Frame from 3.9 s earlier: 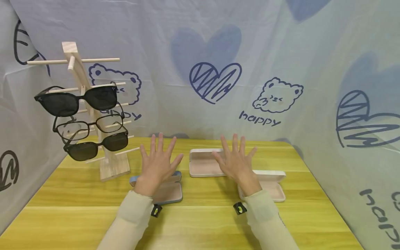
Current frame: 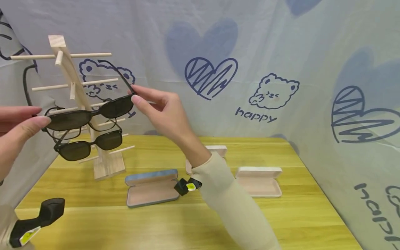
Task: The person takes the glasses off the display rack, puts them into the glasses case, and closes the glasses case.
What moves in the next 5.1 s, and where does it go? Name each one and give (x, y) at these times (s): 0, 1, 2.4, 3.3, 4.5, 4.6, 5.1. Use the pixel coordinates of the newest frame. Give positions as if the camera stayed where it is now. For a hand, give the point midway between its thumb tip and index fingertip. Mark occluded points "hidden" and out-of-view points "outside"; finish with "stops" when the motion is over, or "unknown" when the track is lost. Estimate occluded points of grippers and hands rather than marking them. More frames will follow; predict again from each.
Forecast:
large black sunglasses: (92, 114) (159, 136) (182, 167) (181, 172) stops
right hand: (135, 95) (184, 119) (200, 153) (198, 160) (195, 163) stops

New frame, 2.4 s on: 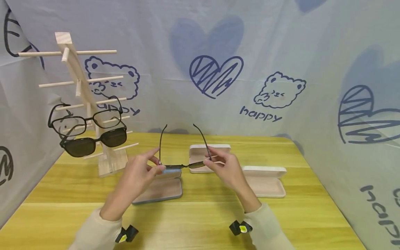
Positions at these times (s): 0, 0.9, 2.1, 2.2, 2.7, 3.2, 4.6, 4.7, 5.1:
large black sunglasses: (186, 166) (185, 170) (184, 169) (184, 169) (184, 171) (183, 172) (164, 186) (163, 186) (159, 188)
left hand: (163, 155) (163, 158) (164, 160) (165, 161) (164, 165) (162, 167) (147, 181) (146, 181) (141, 183)
right hand: (204, 152) (202, 159) (199, 161) (199, 161) (199, 161) (198, 161) (185, 174) (184, 175) (181, 177)

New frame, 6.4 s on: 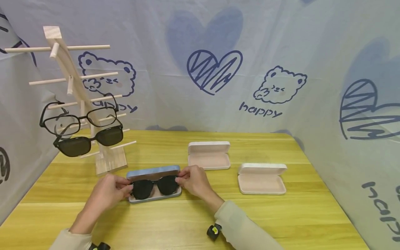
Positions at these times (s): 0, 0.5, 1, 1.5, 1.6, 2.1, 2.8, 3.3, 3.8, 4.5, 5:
left hand: (135, 183) (136, 184) (129, 176) (136, 165) (136, 166) (138, 169) (138, 172) (139, 172) (139, 174) (139, 176) (139, 179)
right hand: (177, 176) (178, 177) (183, 167) (178, 165) (177, 165) (176, 165) (176, 167) (176, 169) (176, 171) stops

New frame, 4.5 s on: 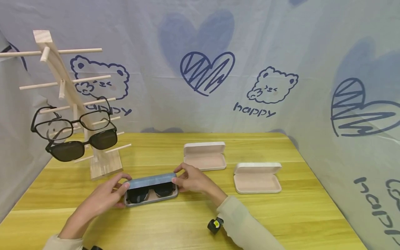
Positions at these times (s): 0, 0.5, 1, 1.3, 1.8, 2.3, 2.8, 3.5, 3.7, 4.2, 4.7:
left hand: (135, 179) (134, 181) (134, 189) (134, 190) (134, 190) (134, 188) (134, 188) (134, 188) (134, 187) (129, 182) (130, 179)
right hand: (172, 174) (173, 176) (175, 181) (175, 181) (175, 181) (175, 180) (175, 180) (175, 180) (175, 180) (174, 171) (171, 162)

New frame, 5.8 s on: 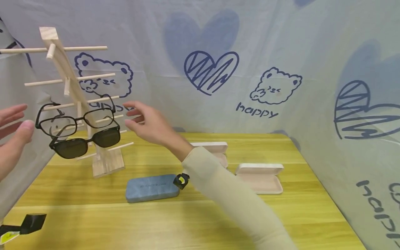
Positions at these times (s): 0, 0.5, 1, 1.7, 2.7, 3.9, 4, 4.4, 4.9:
black-framed clear glasses: (79, 122) (79, 122) (79, 123) (92, 129) (132, 139) (177, 161) (180, 163) (184, 165) (184, 166)
left hand: (34, 113) (41, 117) (40, 117) (50, 126) (99, 135) (156, 153) (157, 155) (162, 158) (161, 155)
right hand: (127, 115) (116, 116) (115, 115) (129, 112) (162, 121) (198, 149) (200, 151) (204, 154) (203, 155)

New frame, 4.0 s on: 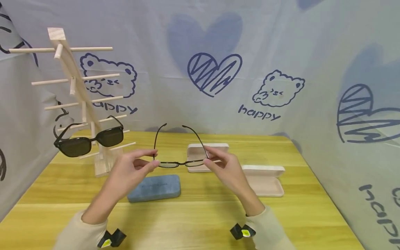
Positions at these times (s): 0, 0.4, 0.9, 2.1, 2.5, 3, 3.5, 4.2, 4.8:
black-framed clear glasses: (182, 164) (186, 166) (185, 166) (184, 168) (185, 168) stops
left hand: (160, 155) (165, 158) (163, 155) (162, 155) (162, 156) (164, 160) (168, 164) stops
right hand: (202, 152) (206, 155) (205, 156) (202, 160) stops

